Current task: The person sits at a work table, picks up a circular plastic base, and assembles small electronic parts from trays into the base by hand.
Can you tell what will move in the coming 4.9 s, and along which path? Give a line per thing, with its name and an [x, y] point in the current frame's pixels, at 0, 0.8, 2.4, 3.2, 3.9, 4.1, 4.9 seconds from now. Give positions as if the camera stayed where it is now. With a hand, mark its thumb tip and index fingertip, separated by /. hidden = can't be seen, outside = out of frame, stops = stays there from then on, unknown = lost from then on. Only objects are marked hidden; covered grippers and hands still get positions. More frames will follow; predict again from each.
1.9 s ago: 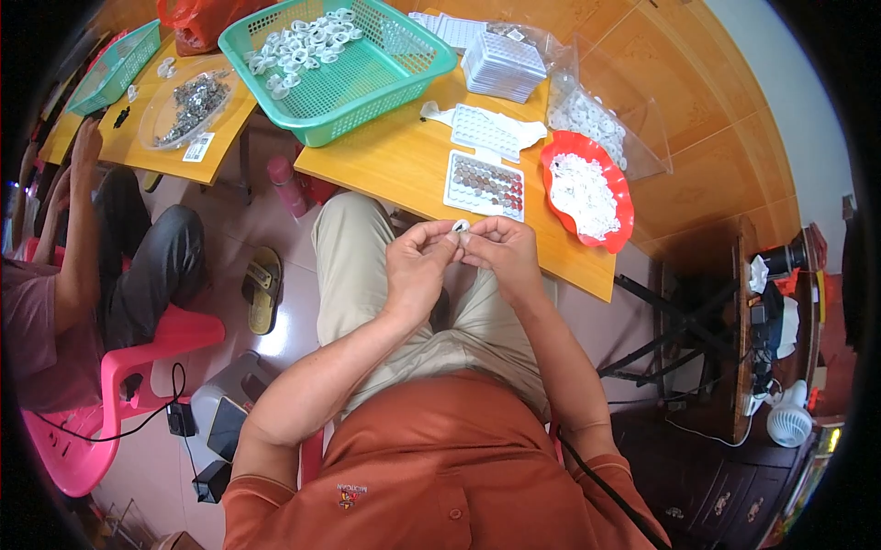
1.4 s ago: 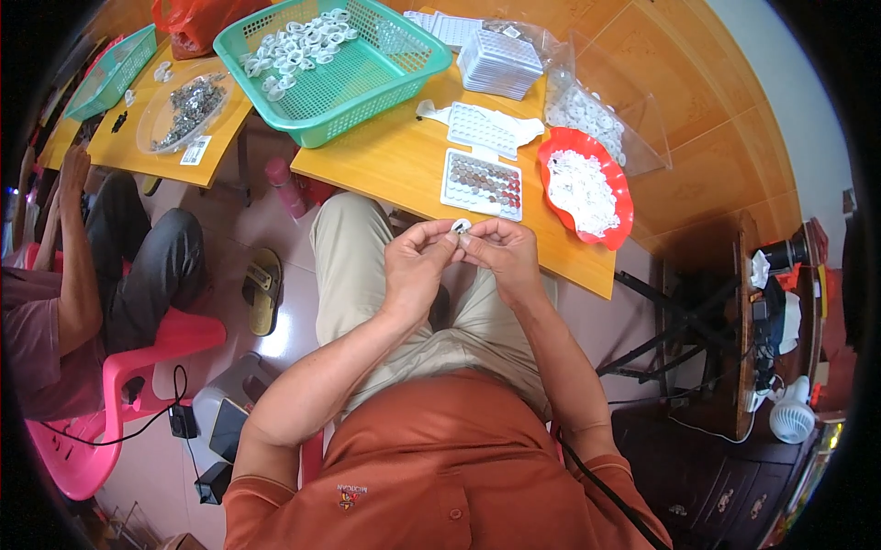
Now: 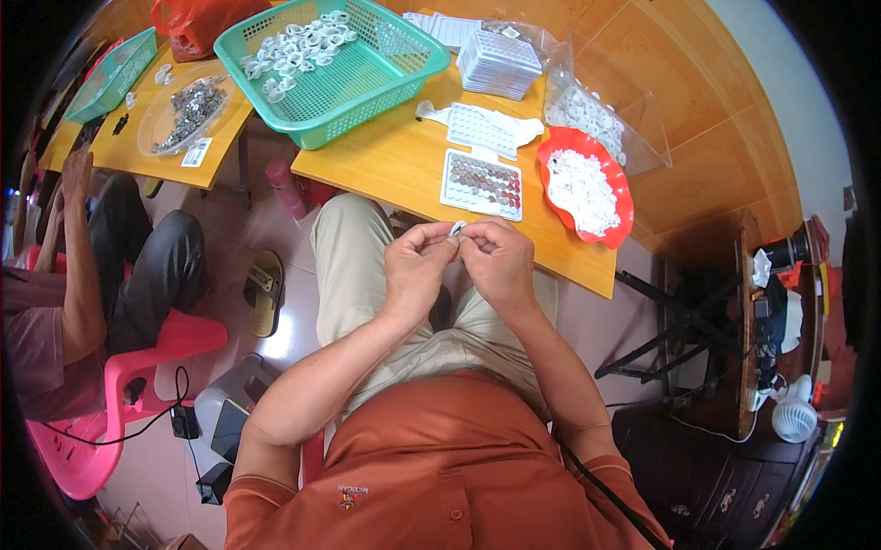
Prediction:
right hand: [467, 240]/[468, 234] [466, 239]/[471, 238] [476, 238]/[475, 230] [478, 248]/[477, 239] [496, 225]/[495, 221] [508, 206]/[509, 200] [500, 203]/[501, 199]

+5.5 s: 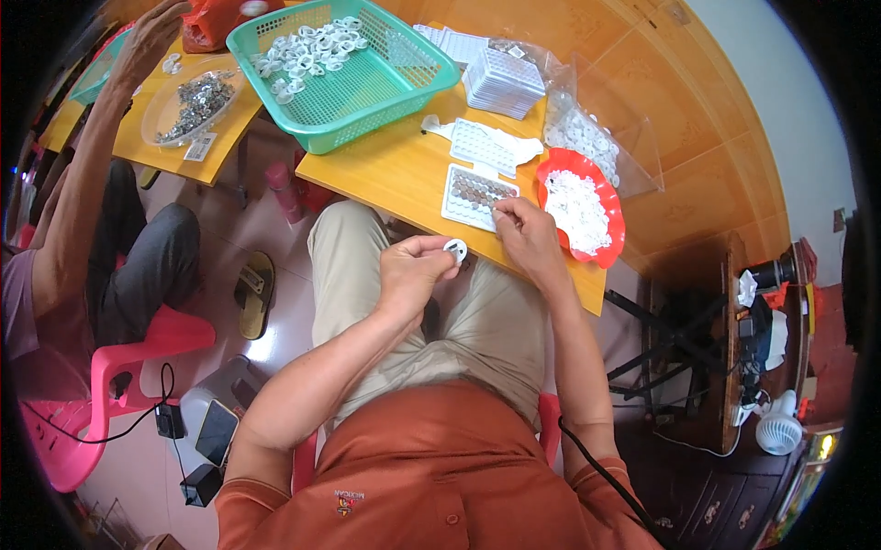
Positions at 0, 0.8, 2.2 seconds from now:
small silver button cell battery: [494, 209] [470, 247] [461, 255]
right hand: [502, 214]/[500, 209] [474, 253]/[470, 243] [466, 261]/[464, 252]

